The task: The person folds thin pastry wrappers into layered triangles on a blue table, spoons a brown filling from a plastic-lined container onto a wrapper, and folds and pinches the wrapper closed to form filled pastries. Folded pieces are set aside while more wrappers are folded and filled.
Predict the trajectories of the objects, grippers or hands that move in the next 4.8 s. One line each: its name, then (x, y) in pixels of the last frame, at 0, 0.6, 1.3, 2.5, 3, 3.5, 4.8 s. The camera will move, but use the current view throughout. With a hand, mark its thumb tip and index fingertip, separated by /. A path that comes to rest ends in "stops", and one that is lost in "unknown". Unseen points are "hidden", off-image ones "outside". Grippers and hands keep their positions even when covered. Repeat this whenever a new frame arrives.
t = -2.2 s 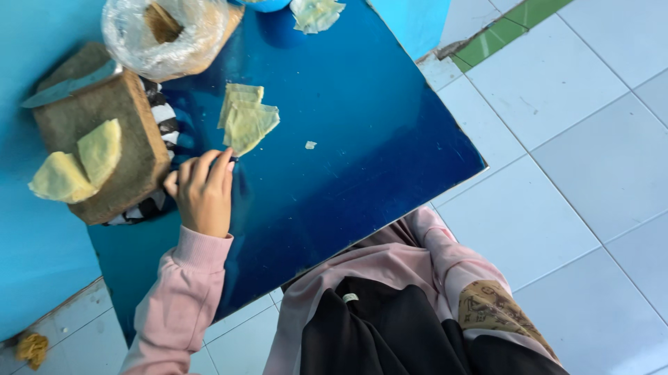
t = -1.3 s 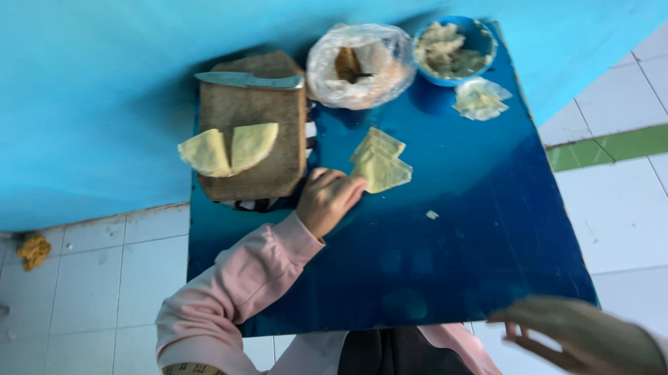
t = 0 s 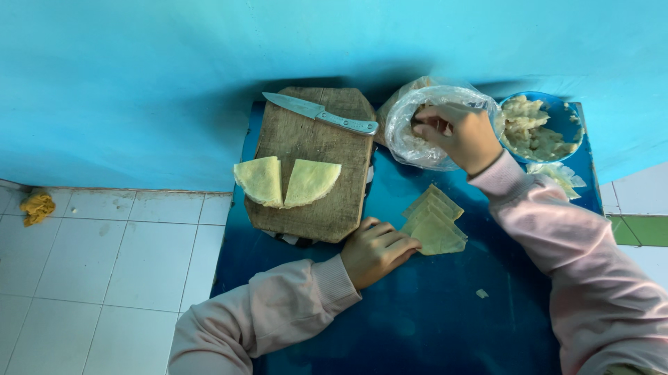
small black spoon: (428, 124) (444, 118) (464, 231) (460, 250) (463, 244) (467, 189) (472, 192)
right hand: (417, 130)/(421, 118) (443, 123)/(445, 114) (487, 238)/(483, 225) (481, 270)/(474, 255) (481, 258)/(479, 246) (488, 208)/(487, 195) (499, 201)/(495, 188)

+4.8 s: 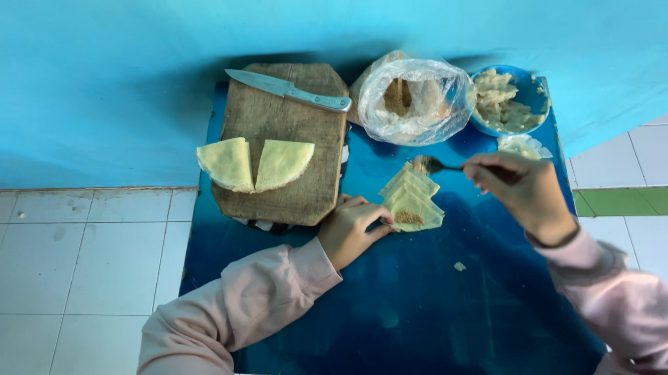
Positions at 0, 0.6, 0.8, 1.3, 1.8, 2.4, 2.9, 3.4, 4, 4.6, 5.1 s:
small black spoon: (447, 168) (436, 210) (435, 213) (435, 218) (444, 158) (406, 111) stops
left hand: (392, 231)/(388, 222) (392, 228)/(389, 220) (392, 228)/(389, 220) (391, 225)/(391, 217) (395, 221)/(398, 212) (397, 226)/(401, 198) (395, 230)/(405, 216) (392, 236)/(406, 220) stops
right hand: (472, 175)/(468, 163) (457, 224)/(451, 213) (456, 229)/(449, 217) (466, 240)/(448, 221) (467, 179)/(462, 167) (438, 180)/(437, 169) (440, 227)/(443, 221) (431, 229)/(432, 218) (421, 232)/(416, 218) (436, 240)/(413, 227) (427, 232)/(417, 218)

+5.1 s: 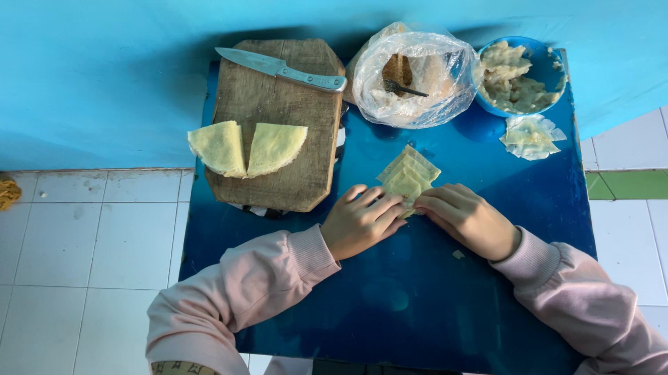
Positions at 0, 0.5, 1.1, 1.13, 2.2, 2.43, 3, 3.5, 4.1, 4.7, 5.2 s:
thin yellow pastry wrapper: (407, 199) (409, 196) (407, 194) (407, 194) (406, 188) stops
left hand: (403, 222)/(402, 207) (399, 208)/(401, 200) (400, 208)/(398, 200) (400, 208)/(397, 200) (401, 204)/(405, 192) (405, 205)/(402, 192) (397, 198)/(399, 190) (399, 199)/(400, 189) (403, 203)/(399, 195) (402, 202)/(402, 191) (405, 197)/(399, 188)
right hand: (427, 217)/(417, 202) (423, 207)/(417, 196) (421, 207)/(417, 197) (421, 206)/(417, 197) (423, 201)/(413, 190) (414, 207)/(415, 190) (415, 205)/(411, 188) (416, 199)/(410, 187) (415, 205)/(414, 195) (413, 203)/(411, 190) (414, 197)/(411, 188)

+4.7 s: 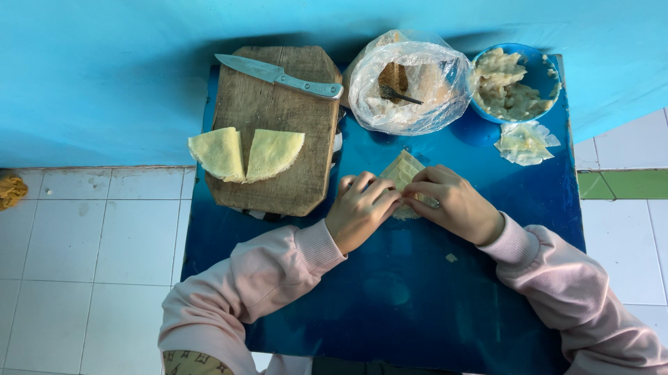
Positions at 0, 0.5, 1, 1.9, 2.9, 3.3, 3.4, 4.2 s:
thin yellow pastry wrapper: (403, 192) (401, 191) (402, 191) (404, 187) (405, 179) (400, 174) (398, 173) outside
left hand: (397, 206)/(397, 195) (401, 200)/(395, 191) (396, 196)/(392, 191) (399, 197)/(399, 184) (398, 189)/(396, 180) (389, 202)/(391, 178) (388, 206)/(389, 189) (372, 195)/(377, 189)
right hand: (408, 207)/(406, 194) (409, 201)/(406, 191) (412, 205)/(407, 191) (412, 196)/(409, 186) (412, 192)/(406, 177) (407, 182)/(405, 167) (405, 178)/(406, 163) outside

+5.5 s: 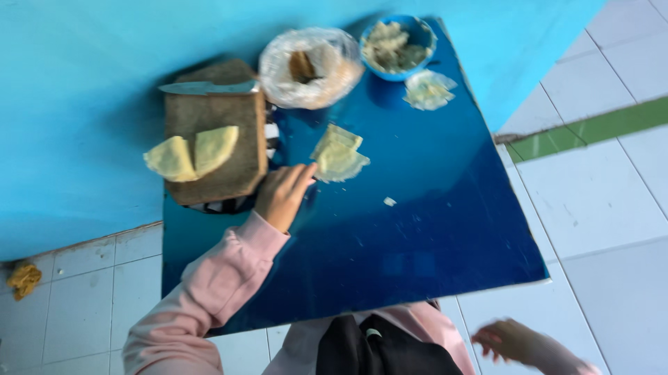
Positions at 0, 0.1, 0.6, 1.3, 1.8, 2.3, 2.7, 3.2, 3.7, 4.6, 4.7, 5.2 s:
small black spoon: (312, 78) (312, 78) (312, 78) (312, 74) (318, 69) (332, 55) (366, 130) (355, 152) (362, 154) (359, 96) (348, 83) (333, 68)
left hand: (307, 183)/(313, 166) (307, 182)/(316, 166) (323, 172)/(324, 164) (331, 179)/(333, 174) (330, 180)/(332, 176) (326, 178)/(329, 172) (331, 174)/(325, 172) (334, 170)/(326, 167) (332, 177)/(331, 165) (328, 179)/(331, 168) (327, 179)/(331, 168) (336, 180)/(332, 174)
right hand: (476, 335)/(477, 345) (487, 347)/(480, 344) (379, 124)/(365, 112) (308, 68)/(306, 61) (322, 65)/(316, 57) (348, 44)/(341, 47) (386, 118)/(379, 119) (376, 160)/(365, 153) (382, 164)/(372, 154) (384, 88)/(378, 86) (371, 78)/(366, 74) (310, 70)/(303, 60)

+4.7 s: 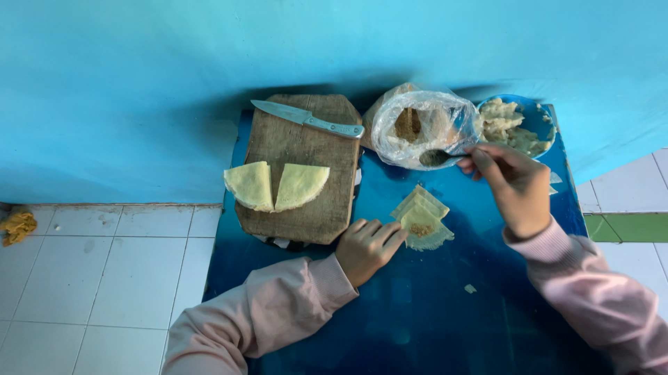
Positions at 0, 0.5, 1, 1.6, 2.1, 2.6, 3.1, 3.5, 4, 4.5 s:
small black spoon: (453, 157) (436, 135) (421, 114) (458, 204) (436, 224) (439, 227) (436, 227) (458, 225) (460, 189) (410, 130)
right hand: (478, 157)/(470, 150) (408, 126)/(405, 116) (432, 114)/(428, 107) (484, 198)/(472, 195) (455, 230)/(448, 219) (460, 235)/(453, 223) (456, 231)/(447, 220) (480, 225)/(471, 220) (486, 189)/(477, 182) (412, 130)/(412, 120)

